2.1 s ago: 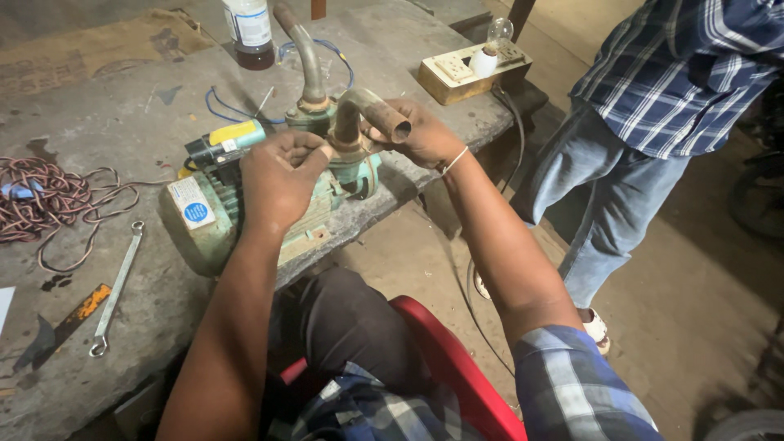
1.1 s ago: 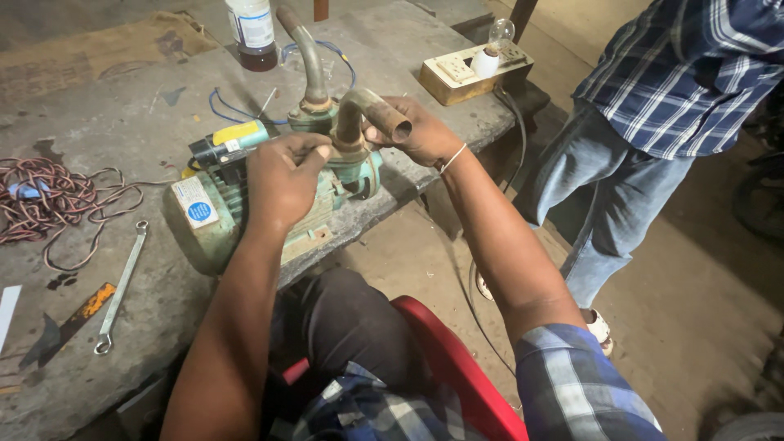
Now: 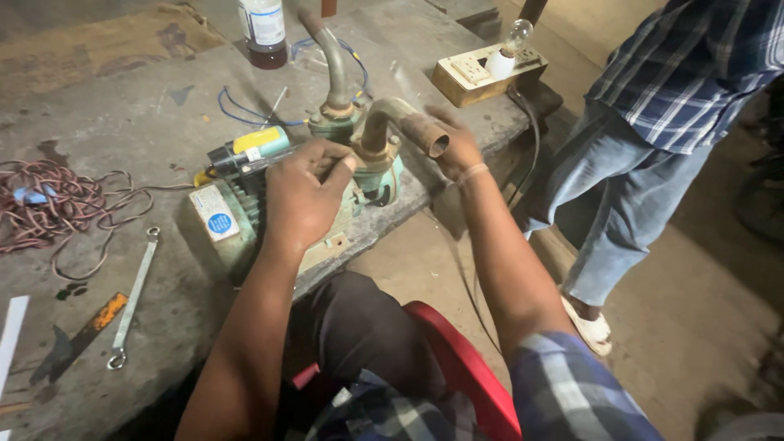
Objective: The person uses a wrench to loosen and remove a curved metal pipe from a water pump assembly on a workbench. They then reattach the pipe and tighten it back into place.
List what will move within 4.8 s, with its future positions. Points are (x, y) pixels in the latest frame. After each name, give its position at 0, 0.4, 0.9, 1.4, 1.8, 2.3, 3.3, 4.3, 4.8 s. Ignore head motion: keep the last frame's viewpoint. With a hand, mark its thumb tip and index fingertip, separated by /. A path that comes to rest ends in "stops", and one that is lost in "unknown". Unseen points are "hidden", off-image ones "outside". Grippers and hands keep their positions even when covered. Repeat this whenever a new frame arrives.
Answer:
silver ring wrench: (419, 105) (466, 176) (459, 196) (457, 208) (461, 101) (424, 91) (424, 97) (458, 110) (413, 90)
left hand: (352, 160)/(347, 154) (352, 162)/(349, 155) (353, 161)/(349, 152) (351, 159)/(350, 153) (333, 171)/(300, 125) (293, 170)/(274, 148) (323, 200)/(307, 139) stops
right hand: (422, 118)/(418, 108) (459, 197)/(443, 183) (462, 199)/(442, 196) (459, 202)/(456, 181) (443, 105)/(460, 124) (418, 111)/(410, 107) (423, 118)/(407, 114) (430, 113)/(432, 114) (411, 133)/(398, 119)

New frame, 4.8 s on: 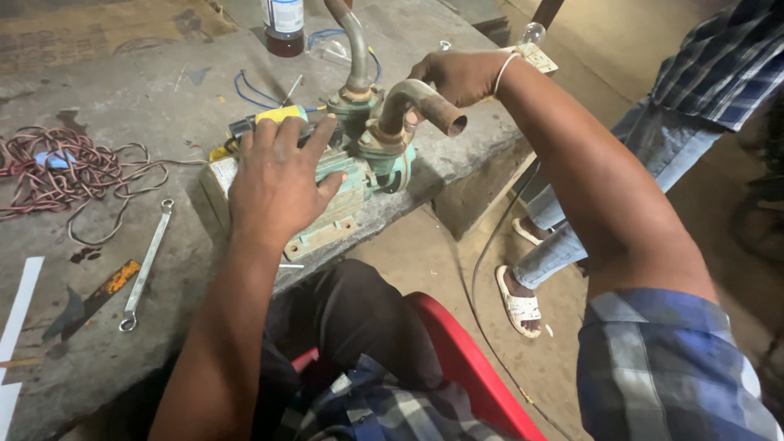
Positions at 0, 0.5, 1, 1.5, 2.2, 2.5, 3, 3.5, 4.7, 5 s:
silver ring wrench: (429, 81) (471, 110) (440, 83) (467, 109) (458, 95) (473, 117) (483, 112) (445, 143) (344, 188) (297, 126)
left hand: (340, 180)/(330, 119) (340, 180)/(328, 119) (340, 180)/(330, 119) (340, 178)/(330, 118) (340, 177)/(329, 118) (340, 177)/(330, 116) (342, 176)/(346, 115) (335, 171)/(365, 123) (340, 172)/(314, 118) (346, 161)/(318, 112)
right hand: (425, 123)/(412, 109) (448, 126)/(438, 119) (425, 127)/(420, 112) (434, 107)/(432, 106) (420, 129)/(421, 114) (437, 131)/(427, 118) (456, 121)/(442, 104) (395, 150)/(401, 122) (309, 280)/(296, 242) (155, 125)/(164, 106)

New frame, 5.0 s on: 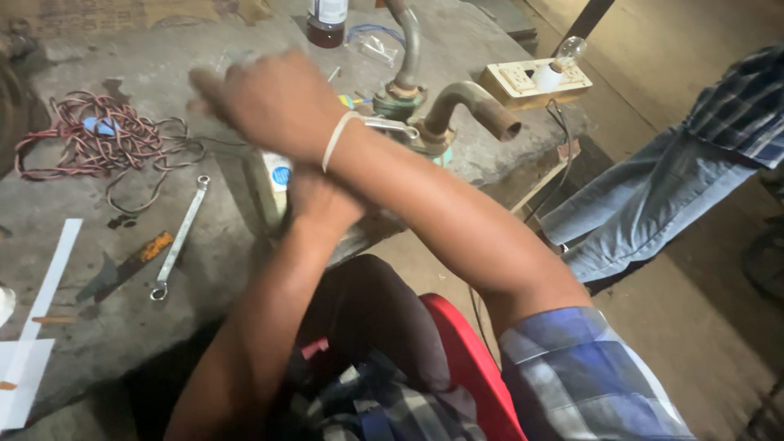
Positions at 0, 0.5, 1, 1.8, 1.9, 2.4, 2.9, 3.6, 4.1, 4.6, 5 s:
silver ring wrench: (343, 118) (347, 71) (379, 99) (472, 183) (469, 187) (464, 182) (470, 186) (457, 192) (403, 186) (398, 184) (347, 171)
left hand: (386, 157)/(365, 106) (358, 157)/(349, 141) (391, 165)/(365, 109) (390, 185)/(365, 103) (397, 191)/(365, 102) (396, 190)/(362, 103) (398, 191)/(364, 104) (397, 192)/(363, 104) (372, 155)/(360, 109) (366, 140)/(359, 100) (392, 188)/(360, 111)
right hand: (210, 103)/(221, 85) (276, 29)/(298, 24) (230, 3)/outside (591, 294)/(515, 246) (576, 308)/(511, 257) (527, 284)/(506, 252) (548, 266)/(521, 255) (499, 314)/(467, 271) (311, 280)/(320, 252) (286, 282)/(310, 253) (194, 212)/(244, 196)

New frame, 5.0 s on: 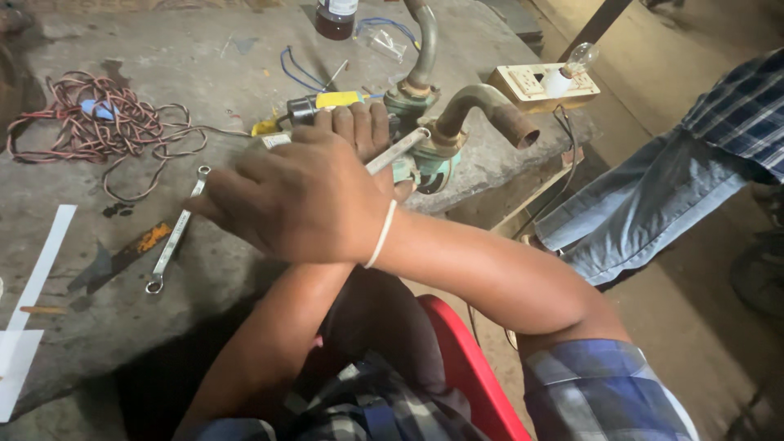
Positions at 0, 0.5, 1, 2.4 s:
silver ring wrench: (358, 174) (330, 143) (335, 116) (357, 107)
left hand: (398, 190)/(369, 109) (401, 181)/(368, 109) (402, 170)/(373, 105) (288, 126)/(291, 124)
right hand: (197, 210)/(250, 196) (154, 114)/(200, 114) (157, 60)/(183, 53) (212, 33)/(230, 28)

